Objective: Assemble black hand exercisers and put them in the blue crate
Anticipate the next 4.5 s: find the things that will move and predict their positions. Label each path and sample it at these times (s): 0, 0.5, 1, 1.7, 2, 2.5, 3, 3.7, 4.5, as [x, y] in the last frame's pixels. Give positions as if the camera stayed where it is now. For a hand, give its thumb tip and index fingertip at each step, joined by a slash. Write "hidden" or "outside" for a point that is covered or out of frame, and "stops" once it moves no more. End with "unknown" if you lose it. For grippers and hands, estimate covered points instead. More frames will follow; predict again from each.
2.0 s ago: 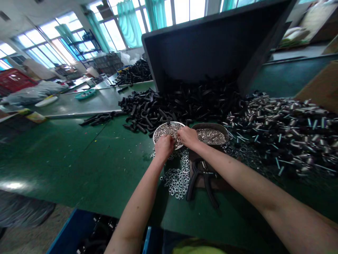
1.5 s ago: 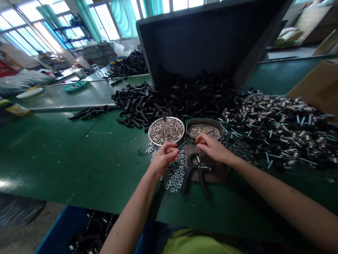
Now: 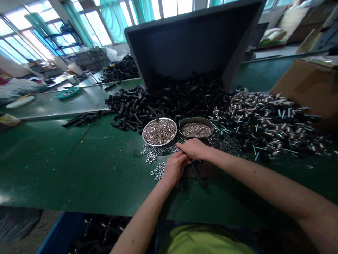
black hand exerciser: [194, 171] [193, 167] [194, 166] [191, 168] [191, 168] [190, 163] [199, 167] [195, 167] [195, 167]
wooden-handled hammer: [227, 158] [229, 161] [216, 157] [229, 179] [242, 177] [269, 193] [249, 178] stops
left hand: [190, 161]/[190, 162] [185, 172]/[189, 157] [183, 171]/[189, 158] [182, 171]/[182, 164] [182, 171]/[182, 160] [186, 169]/[187, 159] [202, 177]/[198, 162] [191, 135]/[191, 131] [186, 147]/[182, 150]
right hand: [182, 152]/[181, 150] [228, 165]/[232, 163] [207, 152]/[201, 148] [208, 170]/[202, 163] [228, 171]/[220, 160] [241, 182]/[235, 169] [205, 133]/[207, 135] [204, 126]/[201, 126] [199, 149]/[197, 150]

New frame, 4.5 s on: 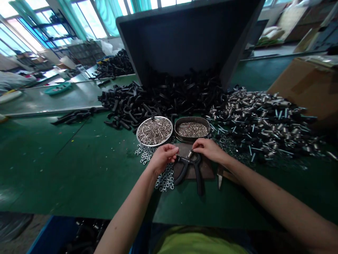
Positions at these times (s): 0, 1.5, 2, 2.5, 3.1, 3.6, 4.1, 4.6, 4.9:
black hand exerciser: [190, 169] [195, 169] [195, 168] [193, 171] [180, 164] [148, 168] [118, 173] stops
wooden-handled hammer: [235, 180] [236, 159] [226, 165] [235, 182] [267, 198] [263, 194] stops
black plastic exerciser handle: hidden hidden hidden hidden hidden hidden hidden [188, 156] [159, 167]
left hand: [181, 149]/[177, 151] [194, 164]/[190, 158] [194, 164]/[190, 158] [186, 170]/[183, 168] [173, 165]/[170, 165] unknown
right hand: [194, 150]/[193, 150] [231, 159]/[222, 147] [216, 160]/[210, 155] [220, 174]/[211, 166] [241, 188]/[235, 175] [221, 125]/[218, 124] [203, 108]/[203, 106] [215, 153]/[211, 153] [265, 120]/[266, 123]

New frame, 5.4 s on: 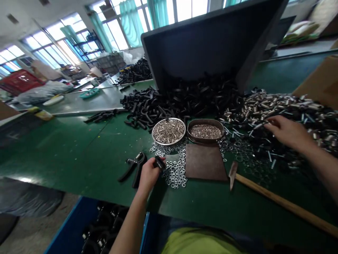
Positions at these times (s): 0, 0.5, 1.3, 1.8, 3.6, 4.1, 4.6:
black plastic exerciser handle: [160, 164] [174, 163] [168, 161] [172, 163] hidden [203, 181] [207, 178]
metal spring with adjusting screw: hidden hidden [251, 130] [245, 127] [212, 172] [209, 166] [207, 170]
left hand: [165, 163]/[166, 160] [168, 164]/[174, 163] [181, 161]/[178, 158] [186, 165]/[182, 162] unknown
right hand: [265, 123]/[268, 121] [256, 142]/[255, 140] [248, 133]/[246, 132] [242, 130]/[243, 130] [216, 169]/[211, 166] [229, 159]/[229, 162] [214, 170]/[210, 171]

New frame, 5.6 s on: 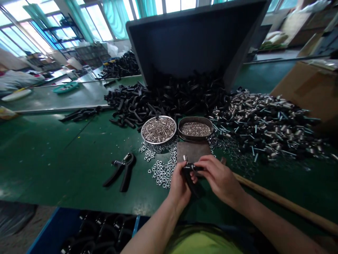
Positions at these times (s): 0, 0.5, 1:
black plastic exerciser handle: [189, 179] [183, 172] [180, 164]
metal spring with adjusting screw: [190, 165] [186, 164] [187, 155]
left hand: [186, 162]/[188, 166] [184, 161]/[186, 165] [188, 162]/[179, 159]
right hand: [201, 168]/[194, 166] [195, 165]/[189, 163] [193, 159]/[191, 163]

